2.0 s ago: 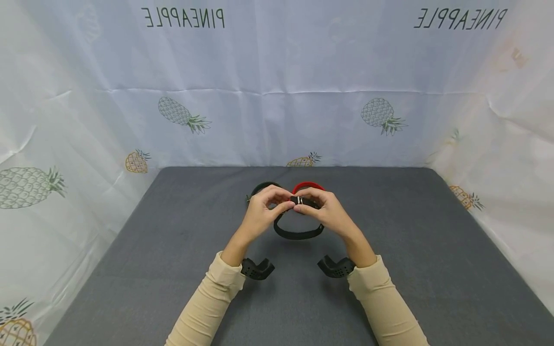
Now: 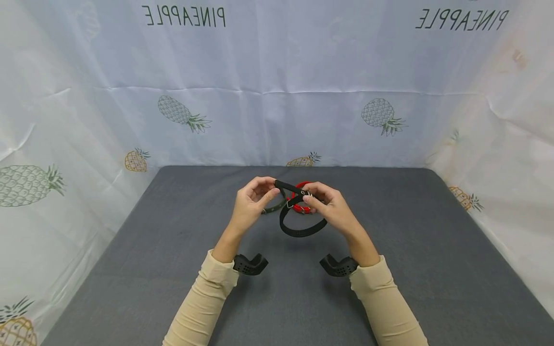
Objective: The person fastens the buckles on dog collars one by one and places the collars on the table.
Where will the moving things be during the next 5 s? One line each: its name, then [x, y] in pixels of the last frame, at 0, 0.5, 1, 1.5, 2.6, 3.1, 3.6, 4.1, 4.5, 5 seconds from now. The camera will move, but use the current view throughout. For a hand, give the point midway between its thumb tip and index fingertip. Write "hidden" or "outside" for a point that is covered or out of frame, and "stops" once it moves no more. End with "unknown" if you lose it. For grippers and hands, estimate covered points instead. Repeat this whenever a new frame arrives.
black dog collar: [302, 214] [300, 216] [298, 219] [297, 222] [293, 223] [290, 222] [288, 220] [288, 222] [292, 217] [297, 214]
left hand: [277, 188] [290, 197] [293, 202] [294, 204] [292, 205] [289, 206] [294, 209] [293, 207] [295, 202] [298, 205]
right hand: [302, 197] [301, 197] [298, 199] [296, 196] [294, 197] [294, 197] [296, 201] [299, 200] [309, 195] [315, 191]

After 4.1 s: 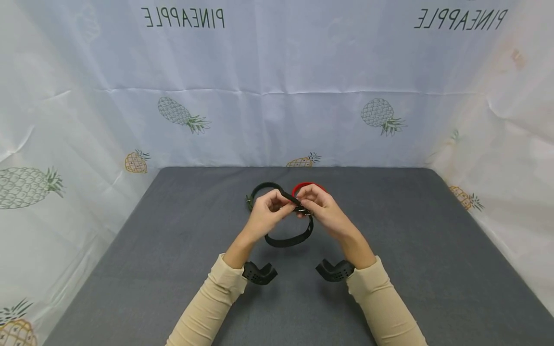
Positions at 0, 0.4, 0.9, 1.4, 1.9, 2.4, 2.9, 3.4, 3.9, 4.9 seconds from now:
black dog collar: [288, 222] [292, 217] stops
right hand: [299, 200] [308, 195] [314, 192] [310, 196] [309, 191] [307, 193] [307, 196] [307, 202] [305, 205] [305, 199]

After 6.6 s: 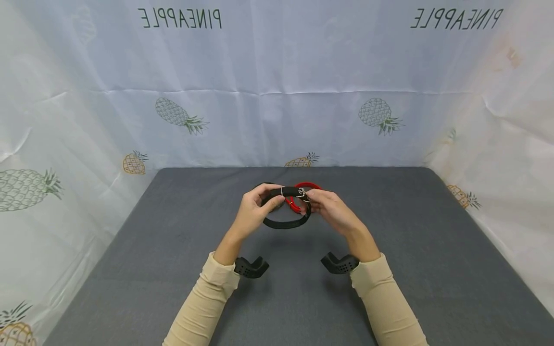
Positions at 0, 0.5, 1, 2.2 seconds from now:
black dog collar: [287, 208] [289, 205] [315, 198] [353, 189]
left hand: [283, 195] [283, 195] [274, 206] [245, 201]
right hand: [304, 198] [307, 199] [332, 197] [361, 195]

